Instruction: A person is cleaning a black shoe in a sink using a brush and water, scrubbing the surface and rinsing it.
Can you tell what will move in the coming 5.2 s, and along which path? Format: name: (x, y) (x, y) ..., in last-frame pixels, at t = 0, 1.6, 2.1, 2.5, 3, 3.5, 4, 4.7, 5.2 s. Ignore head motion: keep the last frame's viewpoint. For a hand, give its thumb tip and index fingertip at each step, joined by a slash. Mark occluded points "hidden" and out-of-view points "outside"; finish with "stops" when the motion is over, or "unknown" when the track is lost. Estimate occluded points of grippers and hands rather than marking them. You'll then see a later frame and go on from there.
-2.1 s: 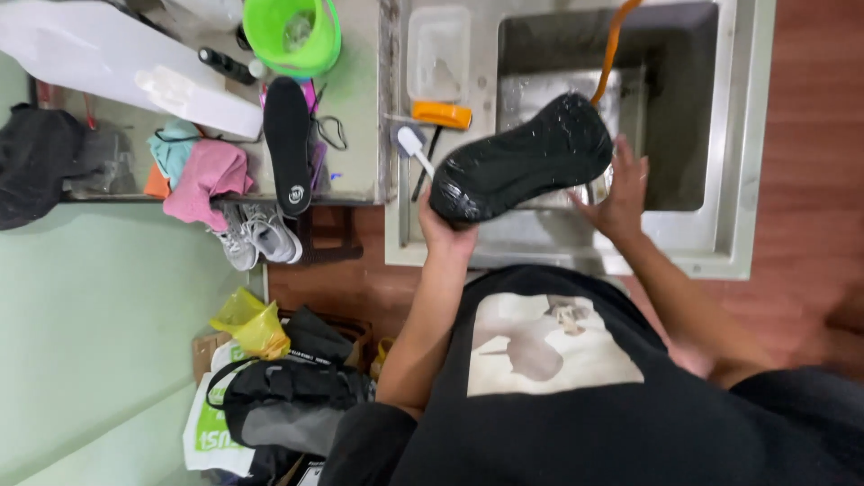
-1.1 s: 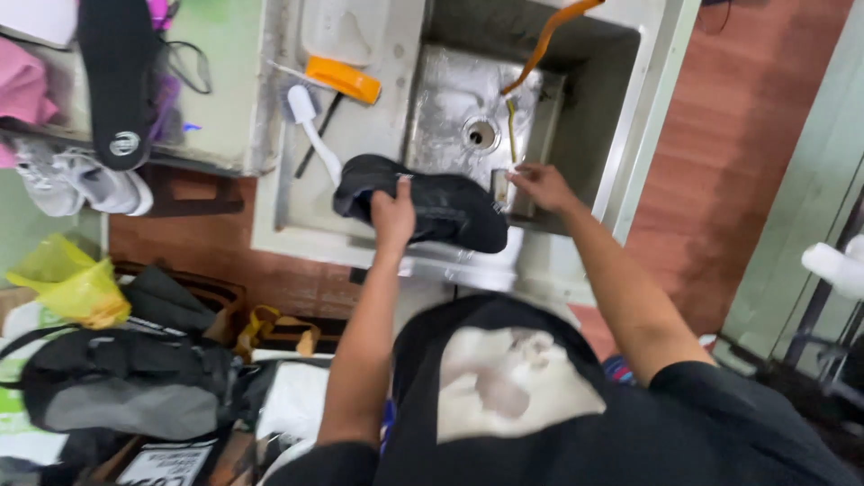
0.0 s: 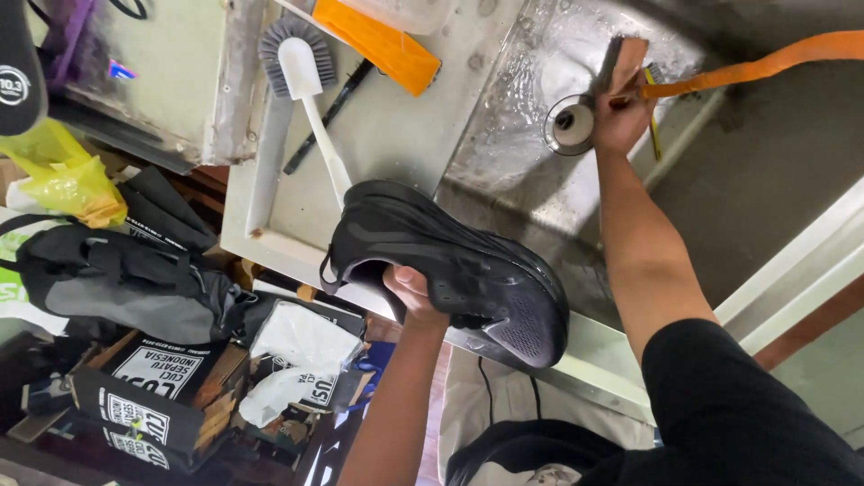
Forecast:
black sneaker: (452, 270) (435, 292) (429, 281) (429, 289) (430, 284) (429, 290) (434, 293) (438, 308) (447, 319)
small wooden scrub brush: (625, 69) (554, 77) (607, 57) (588, 86) (624, 56) (631, 57) (612, 93) (587, 130) (602, 209)
left hand: (375, 251)/(380, 235) (416, 273)/(394, 291) (411, 274)/(392, 286) (403, 293)/(387, 269) (412, 272)/(389, 289) (414, 276)/(391, 284) (392, 291)/(420, 278) (383, 289)/(414, 282) (375, 269)/(381, 246)
right hand: (606, 85)/(618, 81) (559, 89)/(575, 89) (585, 86)/(602, 88) (579, 106)/(603, 104) (640, 64)/(611, 71) (658, 60)/(609, 64) (634, 85)/(604, 93) (600, 108)/(582, 120) (598, 202)/(613, 184)

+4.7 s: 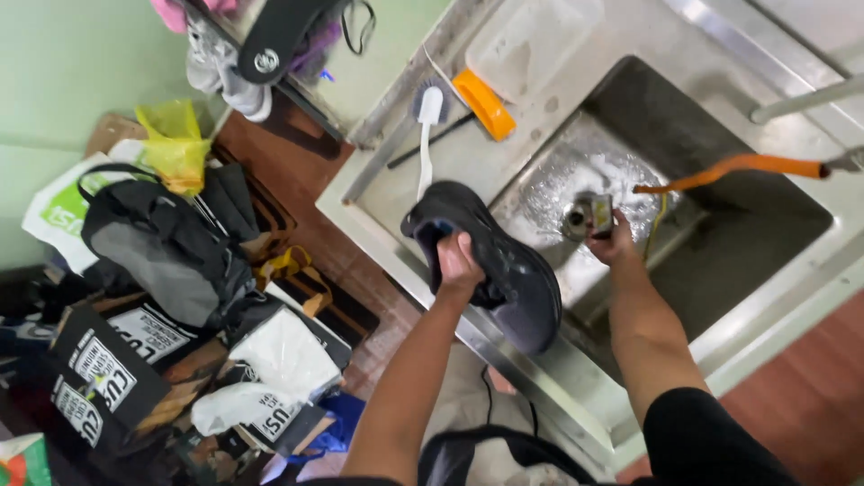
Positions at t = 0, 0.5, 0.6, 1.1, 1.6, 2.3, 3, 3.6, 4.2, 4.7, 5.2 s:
black sneaker: (486, 263) (482, 288) (489, 275) (466, 302) (460, 292) (450, 303) (455, 298) (443, 301) (469, 306) (476, 307) (472, 296)
small wooden scrub brush: (602, 216) (606, 257) (622, 177) (518, 45) (545, 165) (486, 273) (483, 278) (498, 314) (480, 279) stops
left hand: (457, 233)/(472, 245) (452, 224)/(449, 225) (460, 231)/(457, 234) (431, 243)/(436, 253) (436, 234)/(448, 247) (423, 233)/(449, 257) (419, 235)/(444, 256) (401, 233)/(445, 258) (416, 236)/(448, 252) (419, 233)/(437, 246) (419, 237)/(439, 247)
right hand: (613, 204)/(599, 210) (604, 252)/(617, 246) (602, 200)/(625, 191) (514, 38)/(525, 50) (544, 166)/(551, 138) (476, 282)/(482, 248) (468, 288)/(471, 253) (485, 325)/(488, 290) (475, 298)/(474, 265) (468, 292)/(466, 264) (470, 304)/(484, 269)

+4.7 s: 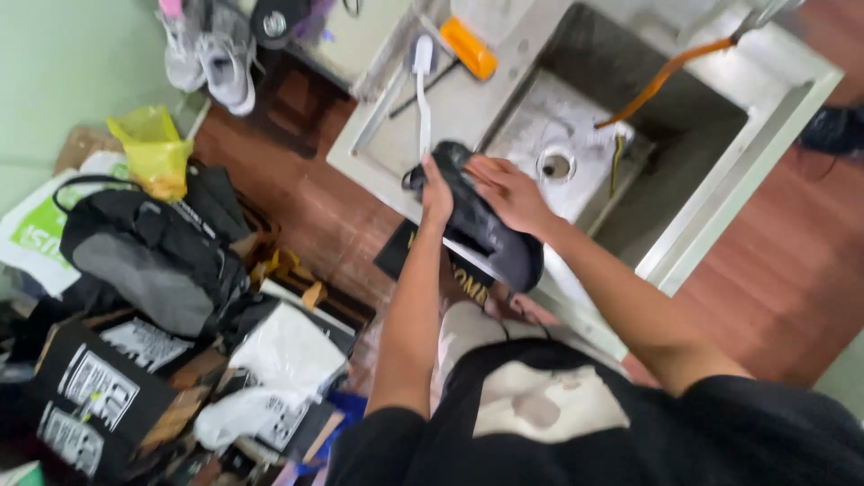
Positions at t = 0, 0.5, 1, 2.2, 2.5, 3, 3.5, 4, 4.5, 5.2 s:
black sneaker: (478, 216) (474, 205) (474, 195) (483, 208) (478, 201) (472, 201) (472, 202) (477, 199) stops
small wooden scrub brush: (482, 173) (485, 177) (509, 195) (466, 134) (494, 178) (484, 170) (470, 154) (470, 148) (512, 192) (569, 264)
left hand: (424, 146)/(435, 172) (425, 147)/(437, 170) (426, 143)/(437, 168) (424, 143)/(437, 169) (424, 145)/(445, 173) (417, 148)/(444, 176) (417, 147)/(441, 173) (424, 142)/(445, 163) (435, 140)/(446, 168) (448, 140)/(447, 163)
right hand: (476, 183)/(472, 159) (478, 195)/(485, 167) (499, 207)/(497, 179) (459, 147)/(461, 120) (488, 186)/(479, 156) (472, 176)/(469, 147) (460, 173)/(455, 148) (459, 168)/(458, 142) (503, 203)/(507, 174) (565, 258)/(573, 232)

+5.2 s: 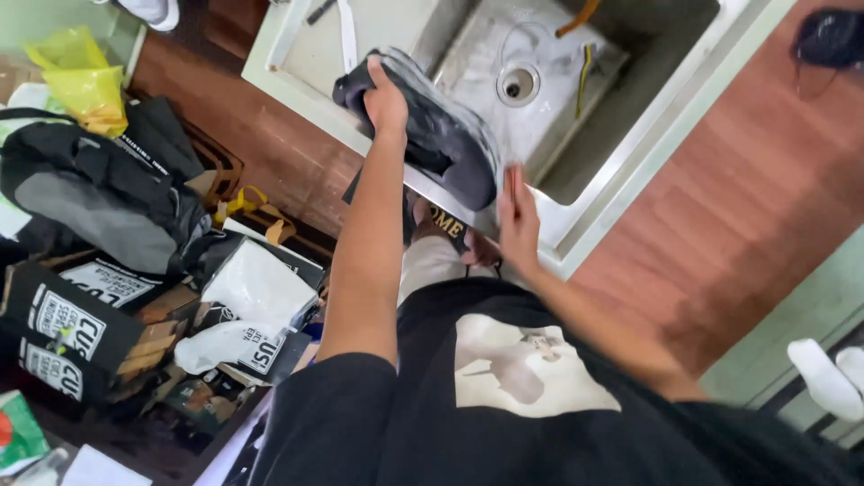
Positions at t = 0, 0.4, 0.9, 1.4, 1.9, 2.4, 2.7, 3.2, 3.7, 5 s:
black sneaker: (424, 127) (421, 132) (419, 131) (422, 131) (415, 139) (410, 144) (404, 146) (406, 142) (407, 146) (420, 145)
small wooden scrub brush: (510, 193) (505, 206) (501, 162) (476, 117) (449, 108) (393, 90) (438, 136) (424, 125) (396, 103) (413, 113)
left hand: (372, 56)/(386, 87) (362, 64)/(384, 95) (363, 67)/(375, 104) (362, 68)/(376, 102) (349, 75)/(375, 107) (342, 94)/(375, 121) (339, 99)/(375, 125) (340, 98)/(378, 117) (340, 101)/(382, 115) (355, 90)/(375, 108)
right hand: (506, 187)/(514, 158) (503, 203)/(519, 174) (487, 175)/(492, 145) (466, 144)/(463, 116) (443, 127)/(439, 100) (392, 113)/(386, 84) (427, 147)/(420, 118) (413, 139)/(410, 111) (382, 114)/(380, 89) (400, 128)/(391, 99)

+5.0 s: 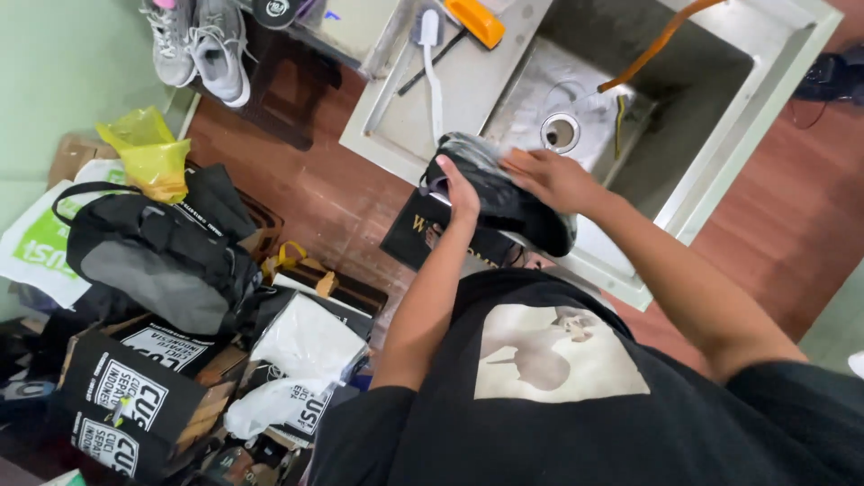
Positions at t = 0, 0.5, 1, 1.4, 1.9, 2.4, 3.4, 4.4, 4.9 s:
black sneaker: (502, 194) (513, 184) (513, 182) (506, 186) (506, 183) (507, 183) (499, 188) (499, 192) (487, 185)
small wooden scrub brush: (518, 167) (562, 172) (607, 224) (603, 226) (599, 231) (581, 245) (545, 157) (486, 138) (474, 140)
left hand: (448, 151)/(453, 165) (474, 135)/(472, 156) (483, 133)/(471, 155) (472, 133)/(464, 159) (468, 134)/(468, 156) (471, 133)/(473, 159) (462, 148)/(454, 172) (454, 154)/(454, 170) (436, 148)/(458, 162)
right hand: (507, 180)/(497, 157) (548, 186)/(540, 164) (591, 220)/(597, 193) (594, 220)/(604, 195) (598, 230)/(608, 215) (597, 234)/(607, 219) (548, 169)/(539, 148) (480, 159)/(469, 133) (475, 167)/(463, 143)

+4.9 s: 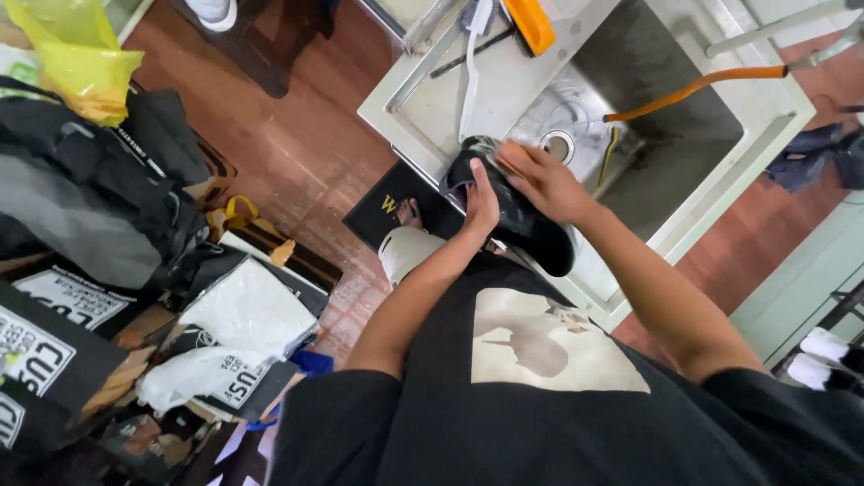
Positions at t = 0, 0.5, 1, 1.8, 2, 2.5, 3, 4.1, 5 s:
small wooden scrub brush: (514, 161) (520, 165) (554, 193) (566, 177) (599, 277) (584, 274) (588, 238) (526, 159) (452, 125)
left hand: (475, 160)/(482, 174) (480, 156)/(484, 168) (487, 158)/(481, 174) (510, 160)/(484, 175) (504, 155)/(467, 170) (500, 161)/(466, 181) (476, 167)/(469, 183) (472, 168)/(456, 182) (475, 163)/(480, 173)
right hand: (508, 188)/(502, 161) (513, 184)/(506, 158) (541, 203)/(540, 179) (561, 195)/(560, 173) (595, 268)/(601, 247) (588, 267)/(596, 245) (580, 243)/(580, 226) (521, 169)/(515, 146) (447, 146)/(441, 122)

